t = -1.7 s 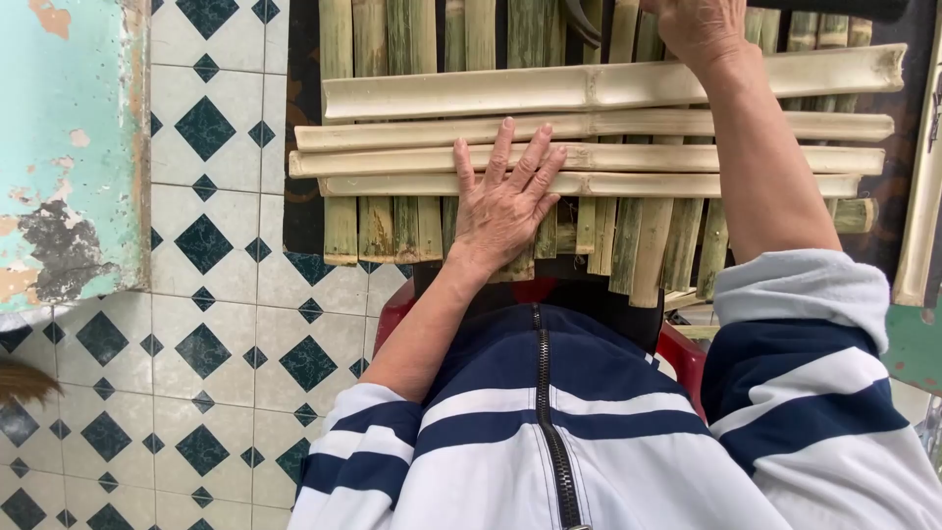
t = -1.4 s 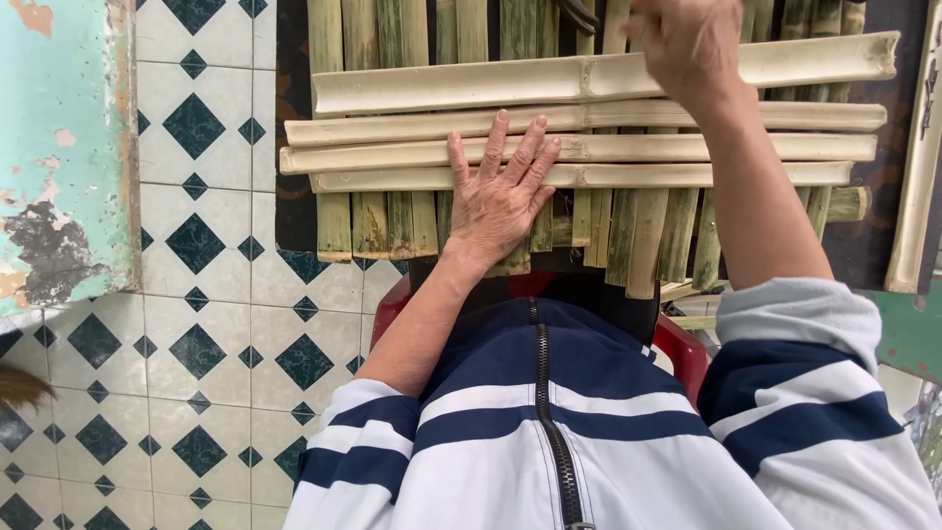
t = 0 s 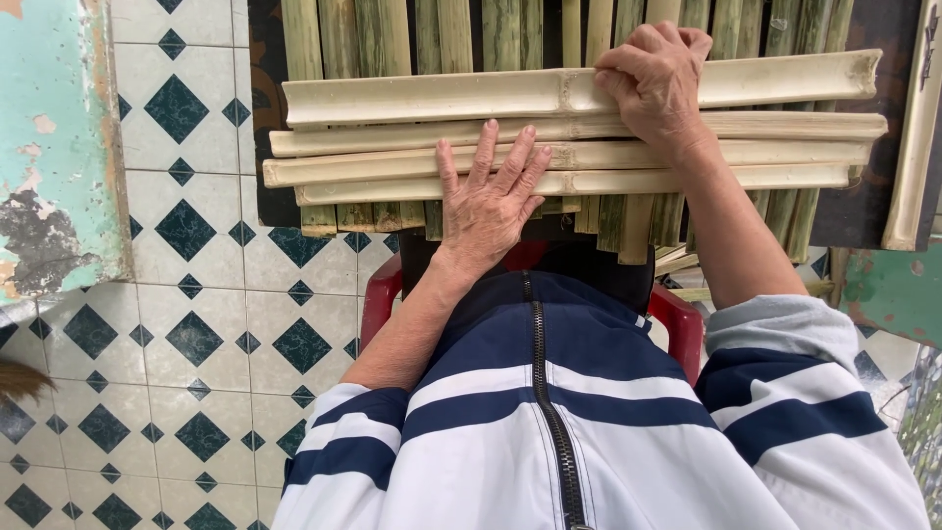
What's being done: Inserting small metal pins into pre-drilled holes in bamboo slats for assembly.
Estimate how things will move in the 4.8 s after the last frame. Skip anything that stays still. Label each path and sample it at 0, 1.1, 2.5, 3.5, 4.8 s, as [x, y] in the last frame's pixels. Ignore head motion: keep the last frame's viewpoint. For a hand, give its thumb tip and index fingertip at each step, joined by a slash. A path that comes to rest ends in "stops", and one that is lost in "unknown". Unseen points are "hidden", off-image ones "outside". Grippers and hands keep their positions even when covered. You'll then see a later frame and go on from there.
long bamboo slat holding nails: [918, 125] [918, 125] outside [914, 22] [575, 37]
left hand: [543, 193]/[550, 147] [571, 181]/[550, 97] [573, 177]/[558, 103] [563, 145]/[559, 81] [467, 62]/[459, 18]
right hand: [598, 68]/[598, 68] [596, 71]/[596, 73] [922, 118]/[936, 129] [896, 86]/[939, 53] [737, 66]/[733, 25]

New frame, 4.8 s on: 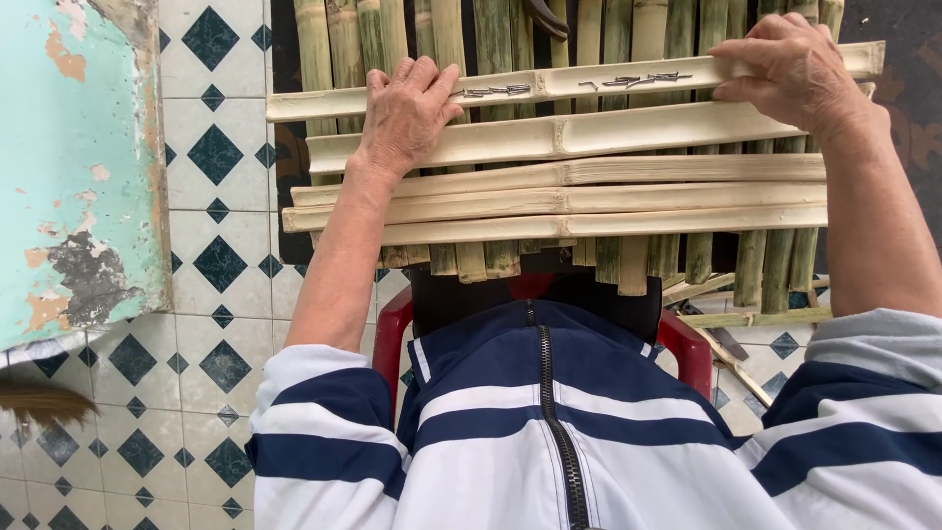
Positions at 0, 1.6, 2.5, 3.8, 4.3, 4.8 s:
long bamboo slat holding nails: [559, 84] [577, 90] [586, 93] [571, 93] stops
left hand: [463, 109]/[453, 73] [470, 100]/[479, 77] [474, 99]/[478, 82] [523, 242]/[510, 190] [468, 150]/[456, 119] [461, 146]/[446, 156]
right hand: [724, 100]/[716, 62] outside outside [649, 210]/[674, 194] [700, 150]/[702, 152] [682, 141]/[689, 145]

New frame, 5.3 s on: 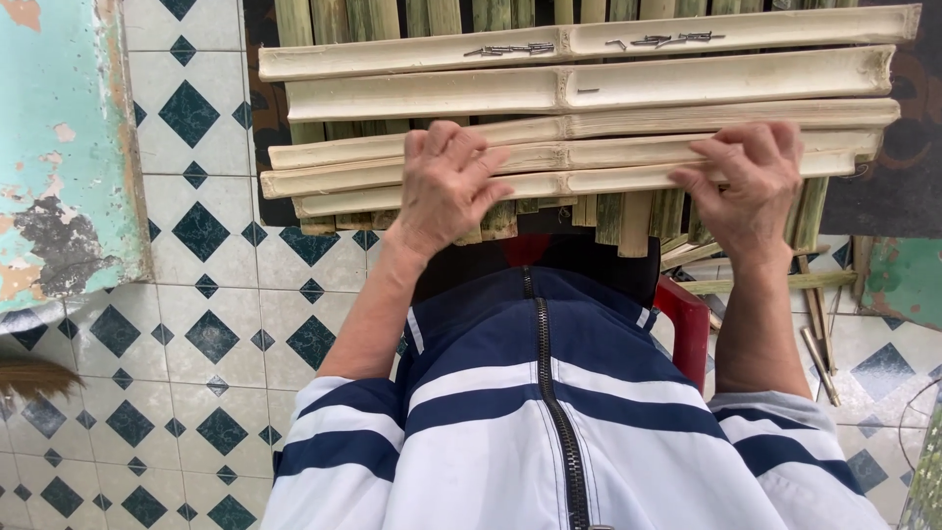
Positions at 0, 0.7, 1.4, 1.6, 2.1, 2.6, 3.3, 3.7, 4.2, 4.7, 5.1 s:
left hand: [520, 187]/[504, 152] [503, 148]/[505, 157] [514, 141]/[498, 158] [495, 122]/[491, 138] [472, 116]/[476, 132] [455, 104]/[460, 110] [317, 131]/[289, 115] [319, 134]/[288, 113] [426, 122]/[410, 121] [484, 123]/[485, 135] [496, 111]/[499, 126]
right hand: [663, 168]/[695, 140] [628, 183]/[655, 168] [626, 184]/[653, 169] [646, 166]/[665, 151] [648, 126]/[656, 121] [754, 75]/[764, 87] [896, 103]/[889, 105] [887, 103]/[896, 99] [648, 115]/[666, 112] [606, 127]/[621, 125] [609, 121]/[621, 120]

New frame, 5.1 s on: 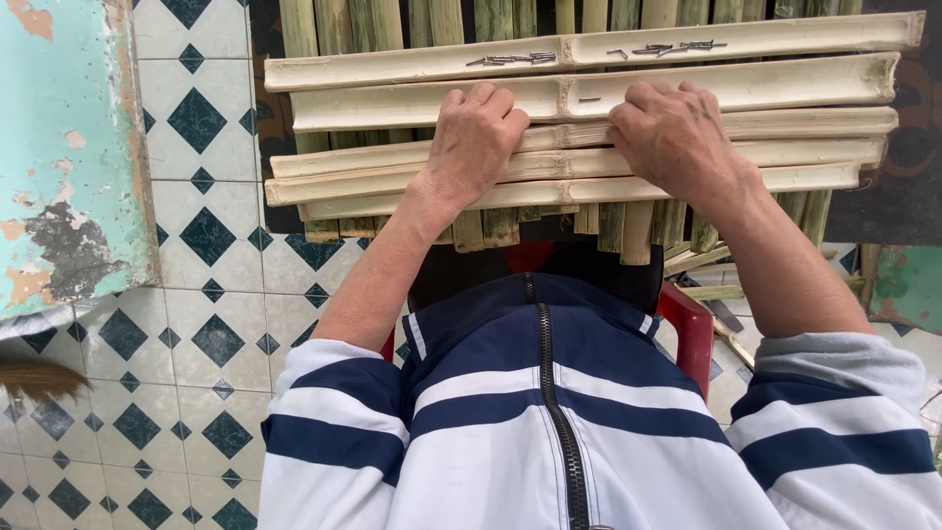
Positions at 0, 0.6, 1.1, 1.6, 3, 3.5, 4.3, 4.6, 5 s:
left hand: [499, 120]/[502, 135] [479, 125]/[473, 131] [282, 158]/[277, 157] [288, 142]/[279, 132] [547, 126]/[538, 106] [549, 129]/[540, 115] stops
right hand: [611, 129]/[623, 128] [615, 105]/[625, 117] [613, 115]/[625, 114] [613, 116]/[618, 115] [575, 114]/[581, 84] [587, 127]/[584, 77] [602, 104]/[594, 85] [601, 100]/[596, 83] [605, 99]/[604, 86]

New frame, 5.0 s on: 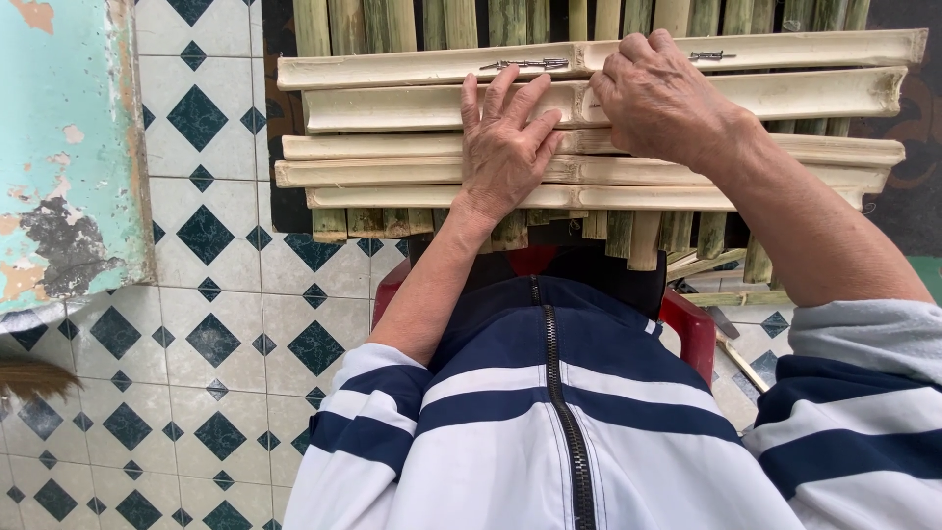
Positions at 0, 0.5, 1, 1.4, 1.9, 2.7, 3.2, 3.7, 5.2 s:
right hand: [617, 102]/[616, 89] [616, 57]/[607, 45] [608, 51]/[597, 61] [661, 49]/[665, 57] [644, 47]/[658, 71] [647, 61]/[658, 71] [656, 53]/[661, 67] [652, 53]/[656, 71] [547, 137]/[560, 97]

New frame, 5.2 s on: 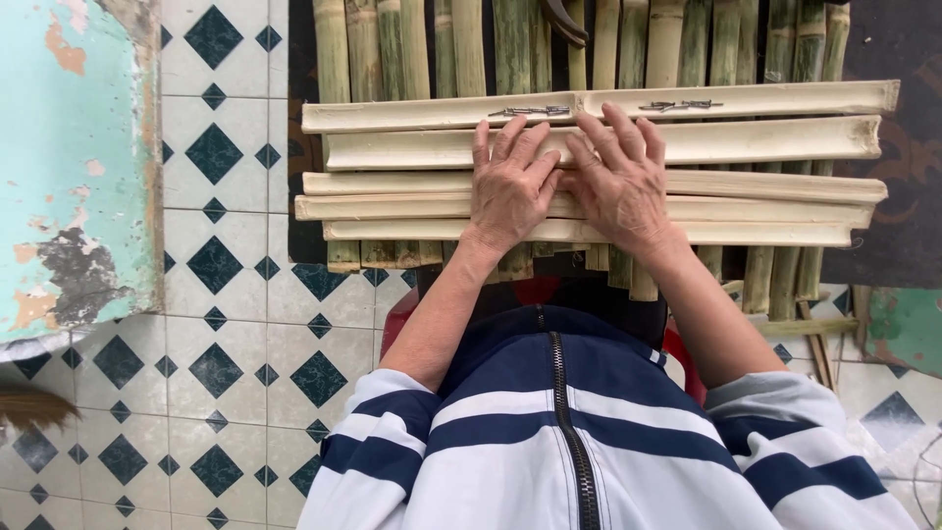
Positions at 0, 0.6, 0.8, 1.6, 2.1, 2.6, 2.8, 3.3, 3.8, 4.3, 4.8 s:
left hand: [561, 171]/[556, 155] [491, 105]/[482, 107] [489, 102]/[479, 107] [474, 91]/[479, 107] [546, 124]/[537, 141] [490, 105]/[486, 116] [500, 105]/[491, 108] [480, 95]/[490, 107] [532, 122]/[527, 137] [516, 137]/[523, 130] [582, 222]/[561, 159]
right hand: [552, 176]/[564, 140] [562, 169]/[564, 141] [564, 173]/[566, 135] [534, 208]/[550, 172] [545, 225]/[556, 198] [588, 189]/[601, 166] [588, 188]/[598, 170] [597, 177]/[605, 164] [602, 176]/[610, 164] [644, 156]/[653, 143] [729, 91]/[735, 91]

